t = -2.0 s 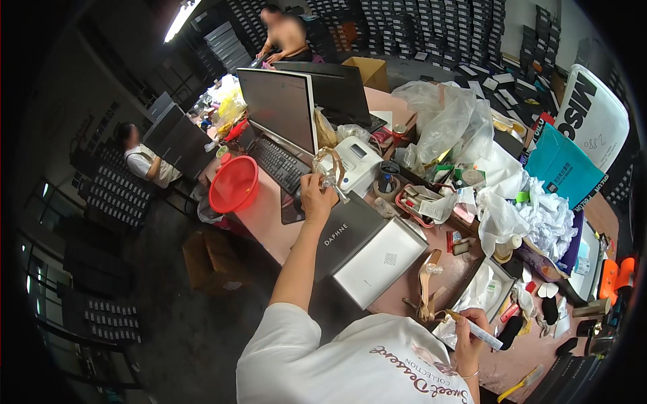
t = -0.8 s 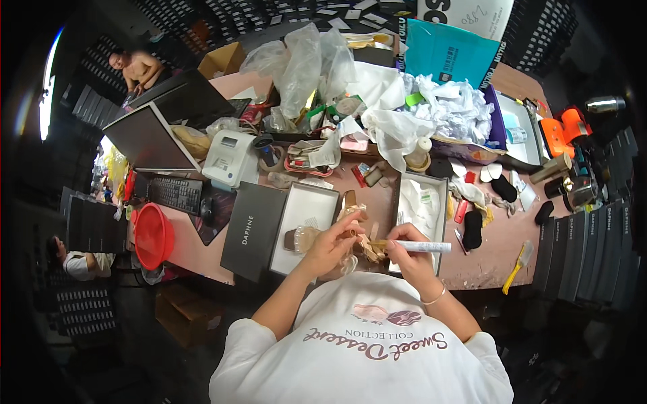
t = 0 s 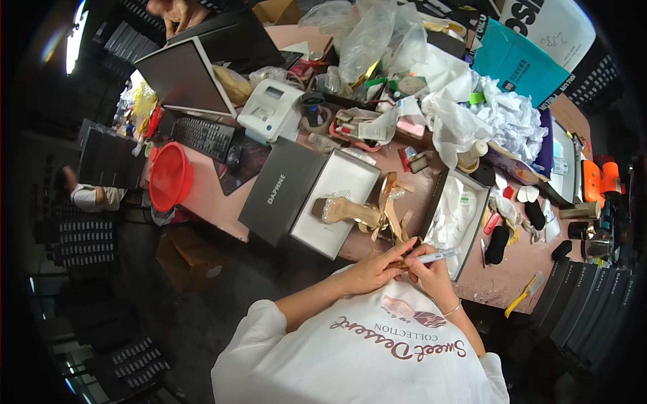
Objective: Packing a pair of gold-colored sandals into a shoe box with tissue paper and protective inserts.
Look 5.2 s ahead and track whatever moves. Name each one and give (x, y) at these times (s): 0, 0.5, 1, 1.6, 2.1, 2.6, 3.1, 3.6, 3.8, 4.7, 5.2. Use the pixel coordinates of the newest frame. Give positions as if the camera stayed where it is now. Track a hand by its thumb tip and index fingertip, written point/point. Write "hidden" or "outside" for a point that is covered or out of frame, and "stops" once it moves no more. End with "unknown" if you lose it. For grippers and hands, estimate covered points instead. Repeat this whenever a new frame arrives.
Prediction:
gold sandal with beaded strap: (349, 211) (353, 214) (347, 215) (402, 229) (427, 239) (443, 288) (428, 287) (407, 305) (404, 305) (415, 298) (416, 288)
white pen with gold tip: (433, 257) (456, 135) hidden hidden hidden hidden hidden hidden hidden hidden hidden
small off-white wiping cloth: (503, 207) (503, 207) (503, 207) (503, 207) (503, 207) (488, 199) (515, 232) (450, 284) (446, 300) (466, 275) (458, 279)
left hand: (399, 272)/(412, 237) (346, 225)/(352, 202) (353, 233)/(360, 205) (396, 235)/(417, 231) (412, 190)/(431, 193) (459, 260)/(456, 255) (444, 267)/(445, 254) (435, 289)/(439, 276) (431, 292)/(435, 278) (431, 280)/(442, 264) (434, 272)/(434, 265)
right hand: (405, 260)/(410, 261) (436, 128)/(440, 126) (429, 125)/(431, 117) (409, 240)/(401, 229) (436, 260)/(418, 254) (485, 203)/(488, 196) (515, 230)/(517, 221) (449, 299)/(446, 286) (446, 311)/(442, 300) (474, 272)/(471, 269) (464, 272)/(463, 268)

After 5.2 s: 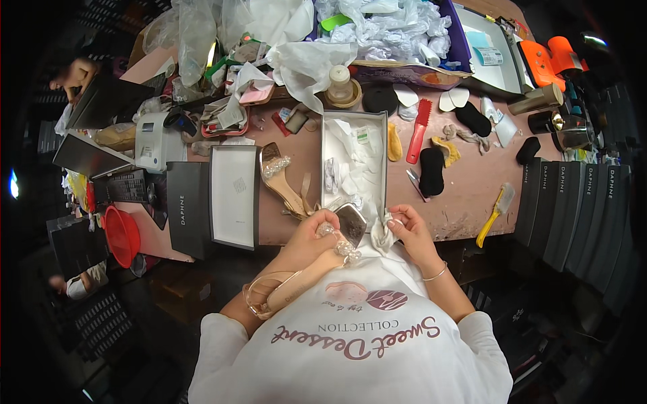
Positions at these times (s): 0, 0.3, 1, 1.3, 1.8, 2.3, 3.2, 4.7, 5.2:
gold sandal with beaded strap: (317, 265) (317, 259) (306, 241) (289, 225) (295, 234) (304, 240) (266, 215) (316, 270) (323, 269)
small off-white wiping cloth: (382, 232) (379, 231) (375, 228) (362, 218) (364, 225) (359, 137) (349, 89) (397, 204) (383, 234)
left hand: (338, 238)/(336, 230) (336, 235)/(334, 225) (316, 210)/(306, 202) (289, 186)/(277, 176) (295, 201)/(285, 192) (311, 208)/(302, 199) (272, 181)/(288, 169) (345, 247)/(344, 215) (342, 250)/(342, 220)
right hand: (390, 221)/(388, 216) (382, 224)/(379, 215) (380, 221)/(378, 215) (369, 218)/(368, 210) (366, 224)/(365, 216) (363, 135)/(363, 126) (354, 85)/(352, 65) (359, 238)/(349, 228) (376, 260)/(363, 249)

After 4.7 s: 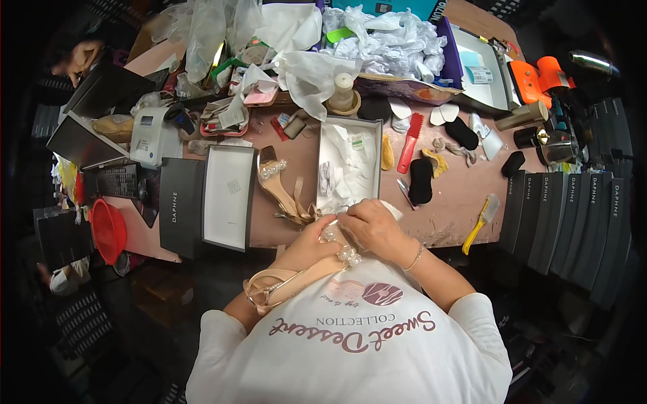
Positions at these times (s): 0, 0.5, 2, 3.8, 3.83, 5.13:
gold sandal with beaded strap: (311, 271) (318, 270) (301, 218) (245, 262) (231, 264) (130, 314)
gold sandal with beaded strap: (278, 188) (278, 188) (278, 188) (183, 345) (172, 346) (144, 378)
small off-white wiping cloth: (389, 210) (375, 238) (423, 142) (423, 142) (423, 142) hidden
left hand: (340, 248)/(339, 219) (338, 251)/(338, 223) (292, 187)/(284, 172) (226, 301)/(223, 286) (217, 305)/(215, 291) (172, 366)/(173, 361)
right hand: (355, 240)/(345, 230) (371, 261)/(358, 250) (314, 227)/(313, 202) (257, 267)/(245, 240) (244, 272)/(233, 245) (130, 314)/(126, 307)

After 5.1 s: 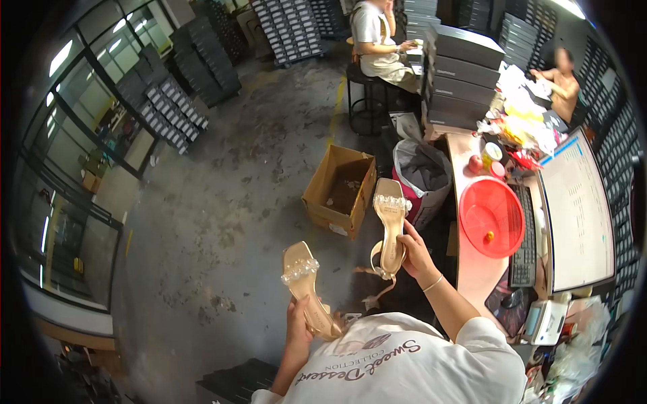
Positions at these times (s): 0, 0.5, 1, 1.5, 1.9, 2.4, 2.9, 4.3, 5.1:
gold sandal with beaded strap: (391, 227) (365, 162) (379, 116) (392, 92) (389, 89) (390, 87) stops
gold sandal with beaded strap: (308, 293) (279, 213) (287, 165) (307, 138) (309, 131) stops
left hand: (305, 298)/(308, 291) (276, 216)/(282, 217) (284, 170)/(289, 172) (303, 146)/(309, 148) (306, 139)/(313, 143) (309, 135)/(315, 141) (307, 139)/(315, 145) stops
right hand: (398, 237)/(398, 217) (371, 165)/(367, 156) (382, 117)/(380, 115) (393, 91)/(392, 91) (395, 86)/(394, 86) stops

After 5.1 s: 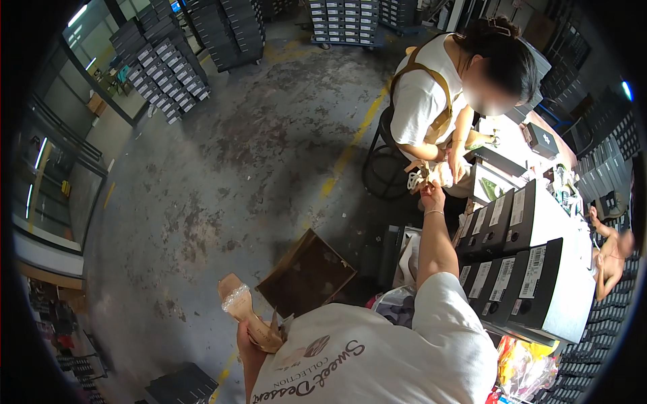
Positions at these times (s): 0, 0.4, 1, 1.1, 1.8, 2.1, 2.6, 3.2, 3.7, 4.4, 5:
gold sandal with beaded strap: (430, 176) (431, 185) (396, 212) (388, 222) (371, 235) (394, 220) (471, 193) (471, 196) (469, 192) (436, 190) (291, 320)
gold sandal with beaded strap: (249, 316) (250, 315) (252, 314) (250, 308) (264, 306) (261, 303) (259, 301) (260, 298) (259, 301) (254, 318) (216, 393)
left hand: (243, 321)/(257, 318) (244, 320)/(259, 319) (250, 321)/(256, 314) (249, 316)/(254, 308) (258, 297)/(277, 292) (256, 298)/(272, 291) (252, 297)/(268, 291) (252, 294)/(269, 288) (250, 297)/(267, 292) (261, 320)/(260, 307) (230, 394)/(220, 376)
right hand: (434, 181)/(430, 179) (432, 187)/(433, 184) (395, 220)/(394, 206) (388, 225)/(384, 213) (360, 240)/(344, 248) (393, 216)/(372, 212) (486, 184)/(475, 174) (485, 188)/(473, 177) (484, 184)/(469, 172) (449, 181)/(429, 173) (293, 315)/(291, 321)

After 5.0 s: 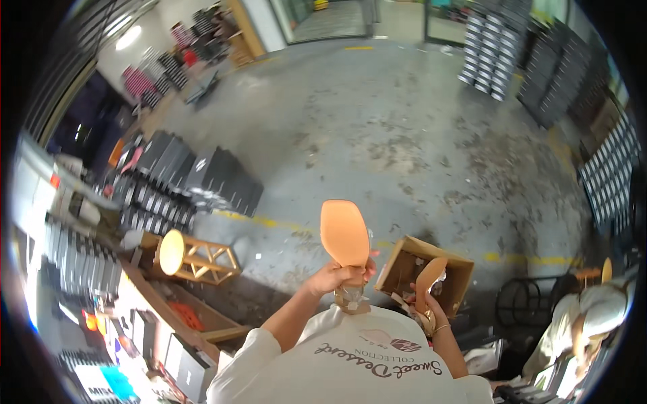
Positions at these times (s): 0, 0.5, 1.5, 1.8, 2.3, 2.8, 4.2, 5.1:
gold sandal with beaded strap: (426, 289) (283, 265) (154, 285) (144, 289) (132, 300) (126, 308) stops
gold sandal with beaded strap: (347, 252) (212, 291) (152, 321) (148, 328) (147, 337) (145, 338) (139, 333) (137, 318)
left hand: (361, 271)/(376, 252) (223, 298)/(231, 281) (149, 316)/(152, 308) (146, 327)/(147, 319) (144, 335)/(149, 336) (143, 338)/(147, 341) (138, 343)/(142, 334) (135, 322)/(141, 324)
right hand: (429, 288)/(414, 286) (282, 262)/(281, 271) (150, 282)/(159, 292) (141, 289)/(148, 293) (135, 303)/(138, 301) (156, 321)/(157, 325) (132, 337)/(140, 341) (140, 331)/(140, 331)

